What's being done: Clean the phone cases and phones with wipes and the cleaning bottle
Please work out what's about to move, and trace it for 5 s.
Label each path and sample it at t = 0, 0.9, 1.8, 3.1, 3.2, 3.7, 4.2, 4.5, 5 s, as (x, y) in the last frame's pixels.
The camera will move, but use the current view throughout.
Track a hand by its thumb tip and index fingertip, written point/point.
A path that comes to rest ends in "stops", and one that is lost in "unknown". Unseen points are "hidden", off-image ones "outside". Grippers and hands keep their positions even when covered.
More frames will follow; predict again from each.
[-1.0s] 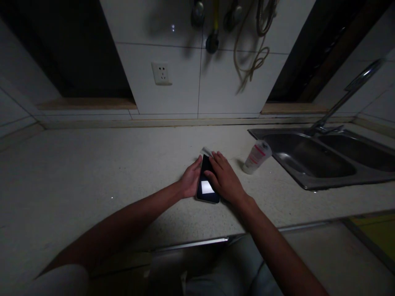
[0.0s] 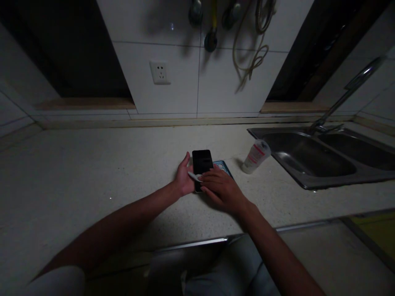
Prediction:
white wipe: (195, 177) (198, 174) (195, 162) (193, 162) (193, 162) (193, 161) (197, 158) (199, 156) (201, 157)
left hand: (190, 154)/(212, 161) (198, 156)/(211, 162) (202, 159)/(208, 163) (202, 157)/(210, 160) (201, 156)/(210, 160) (202, 157)/(210, 160) (201, 158)/(211, 161) (203, 159)/(211, 162) (201, 155)/(210, 161)
right hand: (203, 188)/(197, 187) (210, 184)/(201, 180) (204, 192)/(200, 171) (204, 191)/(199, 171) (204, 191)/(198, 171) (204, 190)/(198, 171) (204, 189)/(202, 168) stops

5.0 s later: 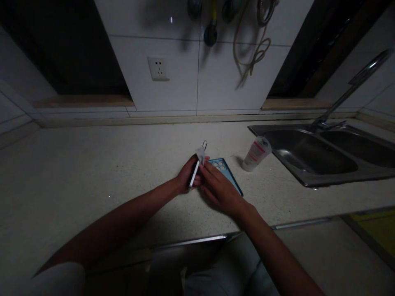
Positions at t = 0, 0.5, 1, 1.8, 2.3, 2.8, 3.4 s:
white wipe: (201, 155) (196, 155) (189, 165) (194, 160) (190, 169) (195, 162) (197, 158)
right hand: (203, 187)/(201, 165) (205, 187)/(203, 165) (208, 191)/(196, 173) (206, 190)/(198, 169) (207, 194)/(192, 178) (204, 192)/(194, 172) (202, 190)/(197, 167)

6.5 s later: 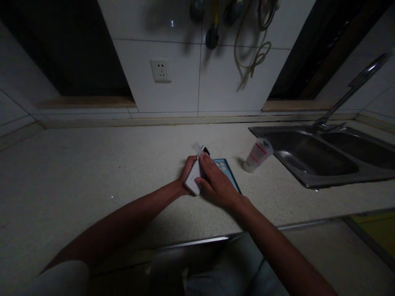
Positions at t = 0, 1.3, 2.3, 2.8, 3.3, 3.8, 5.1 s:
white smartphone: (196, 174) (200, 165) (201, 174) (199, 168) (200, 174) (201, 166) (198, 167)
white wipe: (197, 149) (193, 163) (209, 150) (190, 181) (208, 151) (189, 175) (192, 171)
left hand: (200, 156)/(205, 160) (198, 154)/(215, 160) (196, 154)/(212, 159) (192, 153)/(210, 155) (197, 154)/(211, 159) (193, 153)/(212, 156) (197, 155)/(209, 159)
right hand: (197, 180)/(199, 154) (193, 187)/(187, 170) (205, 172)/(204, 157) (203, 193)/(195, 190) (208, 173)/(205, 157) (200, 188)/(193, 184) (206, 186)/(195, 176)

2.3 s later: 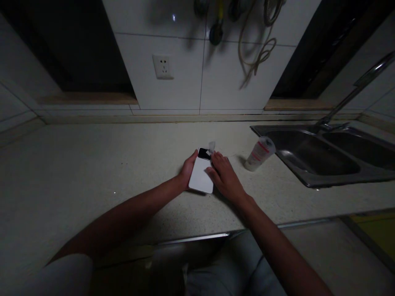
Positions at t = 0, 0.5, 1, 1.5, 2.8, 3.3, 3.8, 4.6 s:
white smartphone: (202, 172) (200, 165) (202, 172) (202, 164) (200, 165) (203, 167) (200, 178) (199, 169)
white wipe: (211, 148) (192, 178) (210, 149) (191, 172) (194, 168) (188, 179) (187, 173) (194, 182)
right hand: (207, 169)/(207, 155) (205, 190)/(197, 187) (210, 171)/(208, 155) (203, 185)/(195, 181) (208, 183)/(198, 173) (200, 189)/(189, 177) (205, 175)/(194, 170) (203, 181)/(195, 180)

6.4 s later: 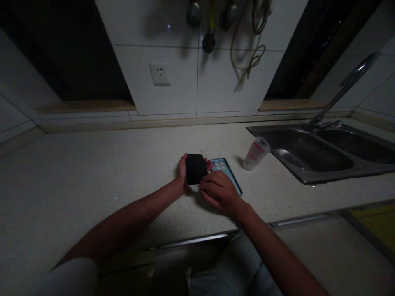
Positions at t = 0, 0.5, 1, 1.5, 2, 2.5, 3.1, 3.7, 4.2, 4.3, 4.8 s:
white smartphone: (196, 169) (200, 170) (202, 171) (203, 171) (206, 176) (203, 176) (199, 176) (206, 170) (208, 164) stops
white wipe: (195, 187) (233, 160) (236, 168) (239, 168) (243, 168) (247, 168) stops
light blue phone case: (226, 173) (226, 173) (226, 173) (226, 173) (224, 179) (205, 159) (203, 148) (208, 152) (212, 162) stops
left hand: (187, 155)/(203, 155) (193, 156)/(206, 155) (195, 156)/(208, 155) (195, 155)/(209, 156) (201, 155)/(203, 161) unknown
right hand: (202, 191)/(197, 190) (238, 161)/(237, 160) (239, 173)/(234, 170) (235, 173)/(231, 170) (230, 167)/(229, 169) (210, 159)/(209, 154) (206, 164)/(205, 157) (209, 159)/(208, 158) (210, 157)/(210, 161) (208, 163)/(207, 161) (207, 169)/(207, 160)

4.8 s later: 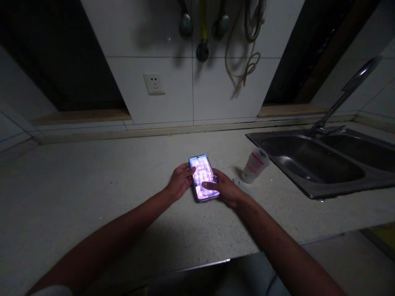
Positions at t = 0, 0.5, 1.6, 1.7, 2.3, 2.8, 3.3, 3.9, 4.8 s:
white smartphone: (204, 177) (199, 170) (205, 173) (205, 173) (205, 179) (202, 186) stops
light blue phone case: (204, 178) (199, 172) (205, 175) (205, 175) (205, 181) (202, 188) stops
left hand: (197, 169)/(196, 165) (192, 164)/(190, 161) (202, 173)/(198, 164) (203, 173)/(198, 164) (196, 169)/(197, 167) (195, 175)/(198, 168) (193, 174)/(194, 172) (193, 176)/(191, 182) (194, 172)/(192, 173)
right hand: (201, 185)/(203, 173) (204, 182)/(203, 174) (204, 182)/(205, 176) (204, 182)/(205, 176) (211, 170)/(211, 178) (211, 178)/(209, 174) (213, 175)/(209, 173) stops

